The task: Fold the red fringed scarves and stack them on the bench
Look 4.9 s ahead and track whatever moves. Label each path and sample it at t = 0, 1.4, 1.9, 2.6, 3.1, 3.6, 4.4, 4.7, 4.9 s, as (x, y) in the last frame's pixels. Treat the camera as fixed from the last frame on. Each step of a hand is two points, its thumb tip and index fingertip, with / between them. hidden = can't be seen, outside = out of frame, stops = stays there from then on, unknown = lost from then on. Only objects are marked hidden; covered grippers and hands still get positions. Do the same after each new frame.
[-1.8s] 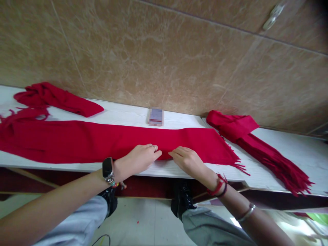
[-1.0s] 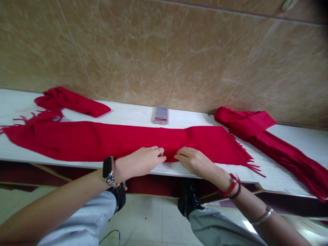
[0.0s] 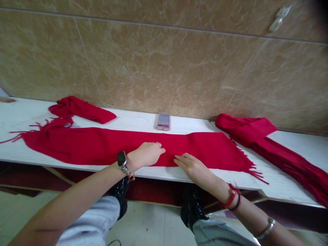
red fringed scarf: (135, 143) (136, 143) (137, 143) (136, 147) (134, 141) (134, 148) (129, 149) stops
left hand: (159, 153)/(164, 154) (165, 160)/(162, 145) (171, 159)/(172, 146) (165, 141)/(166, 134) (162, 159)/(167, 147) (162, 135)/(163, 134) (155, 135)/(157, 134) stops
right hand: (181, 164)/(174, 162) (182, 163)/(175, 161) (186, 162)/(176, 155) (185, 164)/(180, 162) (172, 164)/(170, 163) (171, 162)/(171, 165) (158, 162)/(157, 167) stops

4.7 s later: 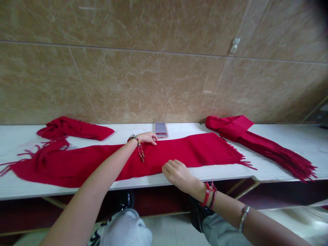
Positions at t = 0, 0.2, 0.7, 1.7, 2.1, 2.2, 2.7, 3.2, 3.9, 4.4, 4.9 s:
red fringed scarf: (134, 161) (135, 161) (147, 152) (185, 154) (174, 145) (173, 147) (162, 151) (163, 154) (161, 155) stops
left hand: (156, 146)/(157, 143) (156, 143)/(156, 143) (169, 125)/(168, 125) (214, 129)/(216, 129) (217, 143)/(215, 135) (212, 157)/(210, 145) (189, 156)/(195, 157) (191, 164)/(199, 163) (193, 164)/(200, 159) (195, 163)/(199, 162) (200, 165)/(206, 165)
right hand: (166, 170)/(166, 174) (165, 170)/(164, 173) (183, 151)/(182, 153) (246, 151)/(238, 149) (241, 152)/(233, 148) (235, 153)/(227, 149) (230, 154)/(223, 152) (235, 159)/(226, 156) (230, 159)/(222, 155) stops

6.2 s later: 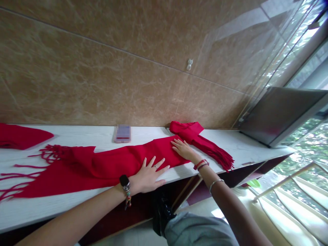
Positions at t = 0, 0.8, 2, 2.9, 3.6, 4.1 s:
red fringed scarf: (119, 163) (121, 163) (121, 159) (122, 160) (143, 156) (142, 157)
left hand: (166, 182)/(170, 167) (161, 163)/(168, 159) (162, 165)/(169, 159) (162, 170)/(161, 156) (69, 161)/(90, 155) (58, 160)/(75, 146)
right hand: (173, 149)/(169, 144) (186, 160)/(181, 159) (186, 150)/(177, 147) (166, 145)/(163, 140) (114, 171)/(109, 162) (113, 176)/(108, 166)

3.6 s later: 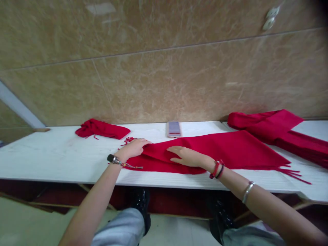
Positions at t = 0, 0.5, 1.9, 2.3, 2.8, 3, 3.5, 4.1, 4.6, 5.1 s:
left hand: (141, 147)/(152, 144) (135, 146)/(142, 137) (136, 153)/(140, 155) (130, 149)/(134, 151) (124, 162)/(130, 165) (124, 169)/(130, 169) (155, 159)/(157, 150) (153, 156)/(146, 143) (170, 168)/(171, 152) (166, 163)/(180, 161)
right hand: (172, 159)/(167, 151) (171, 164)/(166, 154) (173, 163)/(165, 159) (176, 159)/(168, 159) (181, 169)/(172, 168) (181, 171)/(172, 171) (202, 168)/(192, 164) (211, 168)/(203, 169) (201, 174)/(190, 162) (197, 173)/(188, 164)

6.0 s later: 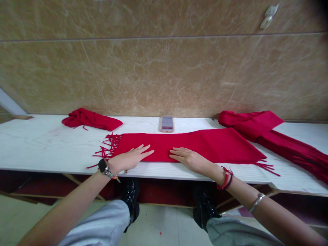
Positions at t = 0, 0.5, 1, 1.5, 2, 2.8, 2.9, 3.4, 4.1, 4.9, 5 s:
left hand: (134, 158)/(154, 153) (163, 153)/(166, 144) (153, 148)/(153, 139) (161, 142)/(159, 134) (165, 144)/(162, 136) (108, 136)/(108, 132) (108, 136)/(112, 134) (111, 142)/(114, 144) (111, 138)/(111, 140) (109, 138)/(118, 136) (110, 139)/(120, 137)
right hand: (179, 160)/(169, 157) (173, 157)/(167, 150) (172, 146)/(170, 139) (171, 144)/(169, 135) (172, 143)/(171, 136) (175, 143)/(174, 137) (175, 144)/(174, 137) (161, 156)/(156, 149) stops

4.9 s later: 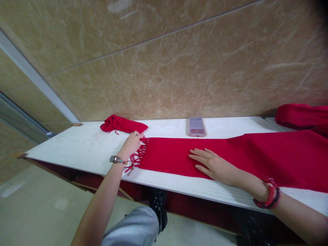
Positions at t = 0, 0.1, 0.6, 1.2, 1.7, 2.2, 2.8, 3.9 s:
left hand: (136, 142)/(144, 139) (138, 142)/(146, 140) (136, 143)/(144, 142) (141, 146)/(146, 145) (136, 147)/(140, 148) unknown

